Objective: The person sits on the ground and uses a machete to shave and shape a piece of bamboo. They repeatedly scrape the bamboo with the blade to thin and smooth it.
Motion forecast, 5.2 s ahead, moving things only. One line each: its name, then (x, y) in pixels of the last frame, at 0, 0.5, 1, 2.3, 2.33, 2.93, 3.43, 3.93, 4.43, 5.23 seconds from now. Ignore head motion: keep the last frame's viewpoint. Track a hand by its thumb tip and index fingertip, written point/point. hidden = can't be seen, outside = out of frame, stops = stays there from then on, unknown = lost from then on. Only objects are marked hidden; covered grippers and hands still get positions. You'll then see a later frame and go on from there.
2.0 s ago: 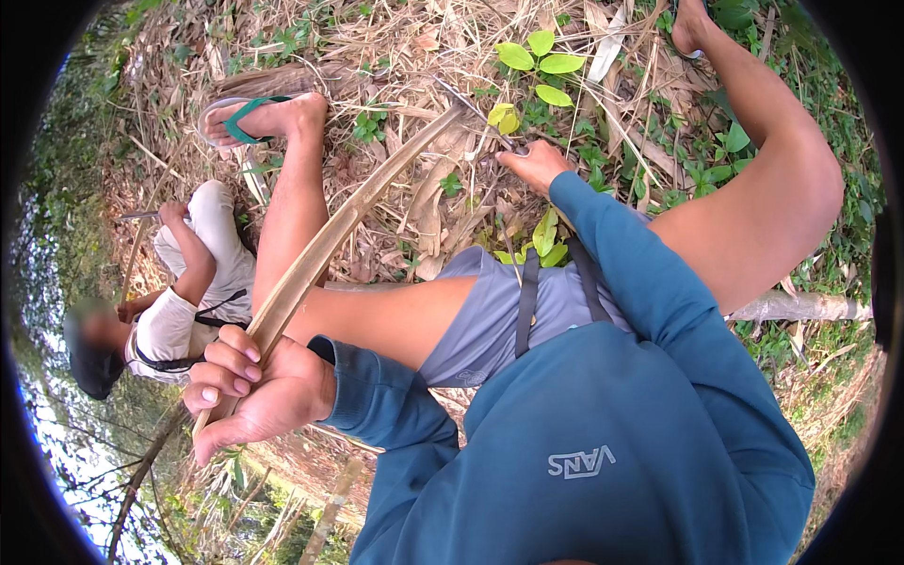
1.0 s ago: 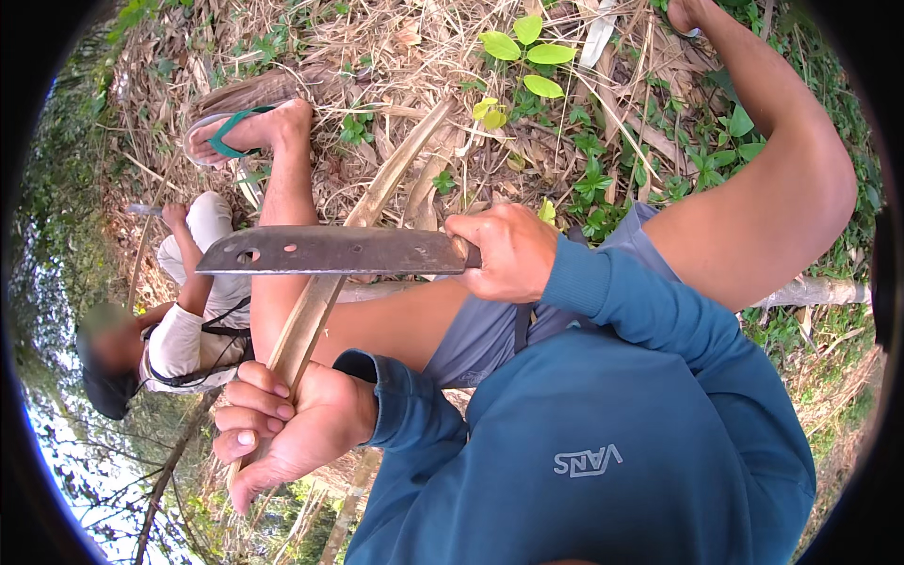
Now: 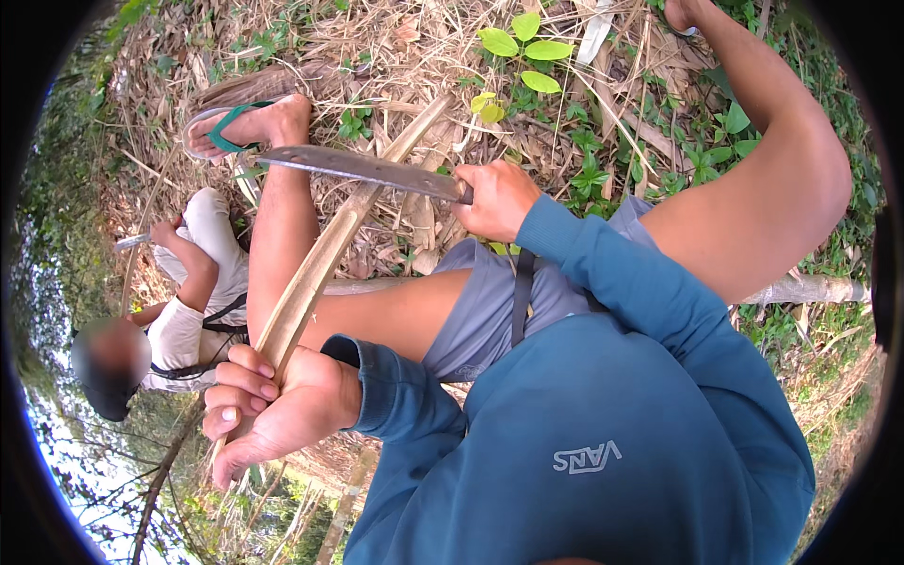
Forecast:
machete: (376, 172) (384, 184) (434, 119) (393, 168) (403, 147) (400, 154) (460, 105) (451, 103) (370, 169) (374, 170)
split bamboo strip: (325, 254) (328, 254) (327, 238) (316, 253) (316, 253) (315, 253) (311, 233) (272, 238) stops
left hand: (226, 493)/(235, 411) (236, 504)/(239, 416) (212, 470)/(223, 400) (204, 479)/(211, 406) (205, 479)/(212, 407) (201, 468)/(205, 400) (176, 447)/(185, 377) (164, 443)/(165, 363) (175, 438)/(153, 358) (171, 447)/(171, 371)
right hand: (460, 202)/(473, 197) (473, 204)/(483, 195) (486, 171)/(494, 168) (475, 190)/(486, 185) (477, 186)/(488, 182) (475, 179)/(483, 170) (497, 147)/(507, 145) (484, 147)/(503, 152) (445, 215)/(460, 208) (462, 201)/(475, 196)

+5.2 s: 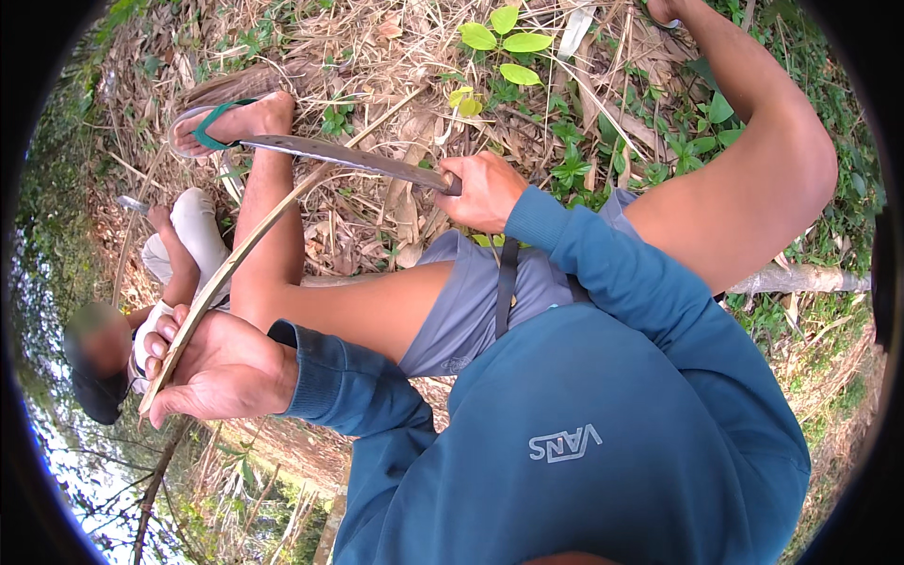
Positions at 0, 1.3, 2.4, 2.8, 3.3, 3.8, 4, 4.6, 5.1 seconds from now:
machete: (362, 161) (334, 232) (388, 139) (380, 142) (402, 123) (416, 111) (447, 105) (451, 109) (461, 118)
split bamboo strip: (261, 229) (262, 271) (280, 233) (283, 231) (276, 236) (274, 227) (272, 224) (266, 226) (272, 236)
left hand: (154, 436)/(154, 359) (185, 459)/(172, 376) (173, 446)/(172, 364) (180, 458)/(170, 371) (184, 464)/(171, 371) (172, 447)/(166, 354) (164, 437)/(163, 347) (149, 431)/(158, 348) (158, 450)/(162, 362)
right hand: (449, 193)/(462, 188) (429, 227)/(440, 215) (456, 170)/(462, 165) (451, 182)/(459, 173) (460, 164)/(467, 156) (468, 152)/(478, 147) (482, 144)/(493, 144) (491, 151)/(502, 145) (499, 154)/(512, 152)

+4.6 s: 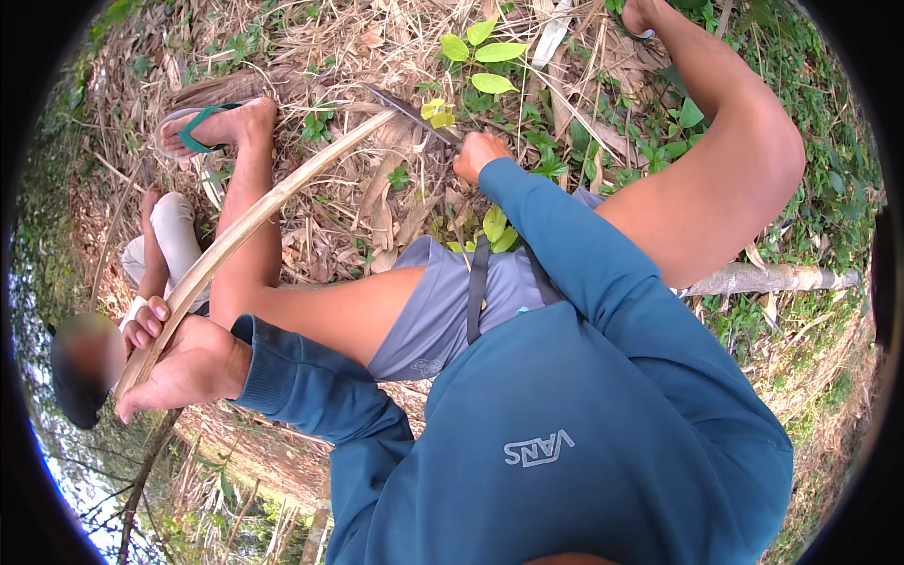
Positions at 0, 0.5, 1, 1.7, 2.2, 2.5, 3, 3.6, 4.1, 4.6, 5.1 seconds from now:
machete: (421, 119) (431, 127) (315, 215) (344, 171) (367, 139) (379, 129) (391, 132) (403, 121) (444, 112) (349, 104) (334, 118)
split bamboo strip: (240, 229) (246, 238) (246, 252) (257, 242) (253, 240) (253, 240) (253, 236) (158, 186) (170, 171) (136, 141) (146, 160)
left hand: (126, 430)/(135, 346) (135, 449)/(139, 360) (157, 461)/(145, 365) (161, 470)/(149, 373) (161, 466)/(150, 371) (164, 464)/(149, 369) (164, 458)/(142, 365) (43, 285)/(60, 208) unknown
right hand: (460, 159)/(471, 153) (467, 161)/(481, 159) (401, 220)/(413, 208) (415, 196)/(426, 192) (426, 173)/(435, 165) (431, 163)/(442, 159) (440, 164)/(453, 163) (443, 164)/(462, 158) (476, 151)/(494, 153) (391, 173)/(419, 173) (394, 189)/(411, 185)

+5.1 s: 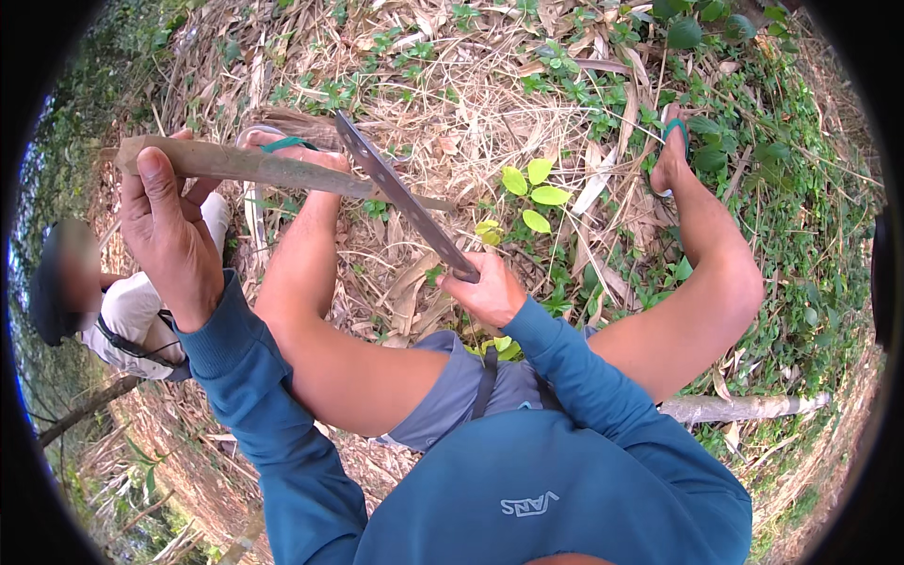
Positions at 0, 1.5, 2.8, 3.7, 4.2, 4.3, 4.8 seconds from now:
machete: (412, 209) (466, 225) (419, 208) (454, 212) (432, 219) (400, 230) (447, 223)
split bamboo strip: (275, 169) (275, 216) (334, 228) (304, 231) (322, 236) (313, 237) (306, 237)
left hand: (145, 162)/(169, 136) (48, 295)/(85, 222) (117, 307)/(191, 261) (68, 291)/(131, 270) (102, 267)/(179, 273) (87, 285)/(167, 285) (93, 263)/(167, 270)
right hand: (445, 287)/(455, 287) (477, 268)/(491, 277) (445, 275)/(455, 279) (464, 259)/(475, 267) (455, 275)/(464, 277) (439, 289)/(446, 289) (468, 269)/(480, 275)

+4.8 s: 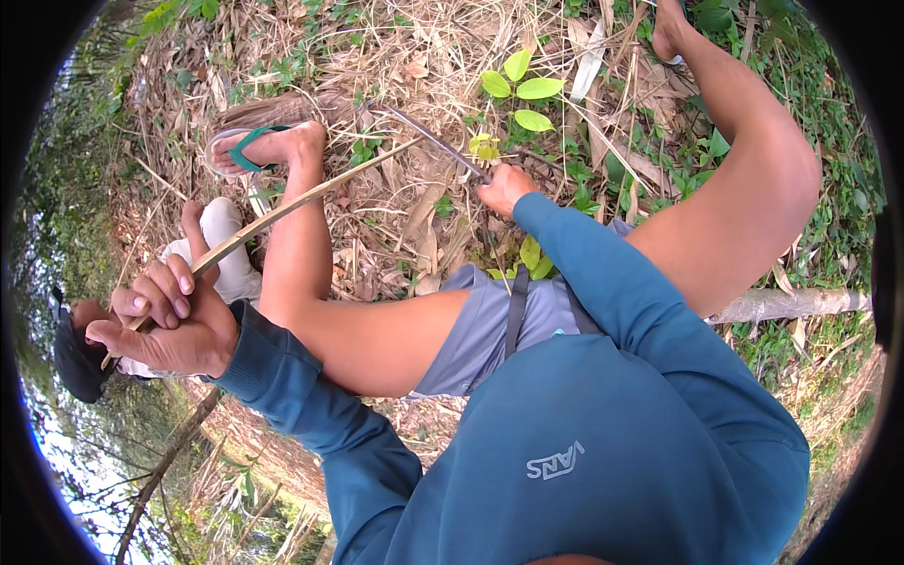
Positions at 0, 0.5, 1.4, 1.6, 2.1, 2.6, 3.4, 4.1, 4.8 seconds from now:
machete: (444, 147) (378, 193) (382, 186) (384, 175) (448, 146) (459, 131) (451, 163) (462, 149) (474, 156)
split bamboo strip: (257, 226) (266, 230) (257, 241) (261, 240) (274, 235) (204, 307) (472, 126) (218, 165) (266, 190)
left hand: (90, 340)/(145, 314) (112, 339)/(162, 340) (120, 339)/(157, 325) (110, 353)/(165, 330) (115, 357)/(164, 335) (81, 440)/(107, 429) (438, 166)/(433, 129) (90, 297)/(104, 226) (138, 299)/(153, 265)
right hand: (482, 188)/(497, 191) (447, 227)/(456, 219) (446, 231)/(459, 220) (445, 218)/(457, 214) (485, 187)/(496, 188) (488, 169)/(514, 169) (461, 114)/(461, 140) (505, 176)/(516, 159) (482, 184)/(487, 189)

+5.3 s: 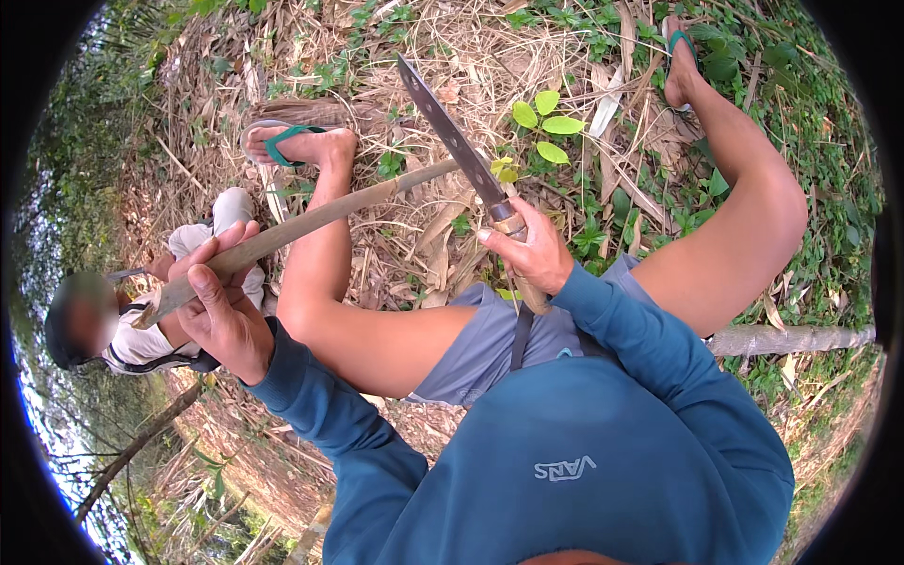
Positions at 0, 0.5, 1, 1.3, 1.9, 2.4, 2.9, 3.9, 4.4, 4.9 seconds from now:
machete: (466, 158) (416, 199) (427, 213) (439, 186) (485, 165) (397, 244) (443, 177) (471, 164) (457, 182) (422, 208)
split bamboo strip: (304, 223) (335, 248) (332, 257) (332, 237) (327, 225) (325, 253) (334, 236) (335, 228) (331, 243) (338, 244)
left hand: (188, 271)/(205, 236) (246, 318)/(260, 277) (244, 341)/(257, 313) (230, 322)/(244, 297) (212, 303)/(224, 261) (189, 325)/(248, 311) (190, 300)/(250, 301) (185, 287)/(241, 291) (179, 307)/(231, 309) (182, 320)/(235, 330)
right hand: (485, 233)/(499, 223) (483, 247)/(498, 239) (496, 257)/(507, 250) (499, 239)/(511, 234) (517, 209)/(528, 208) (479, 262)/(485, 251) (490, 231)/(501, 228) (502, 211)/(513, 209) (495, 227)/(506, 221) (481, 253)/(494, 248)

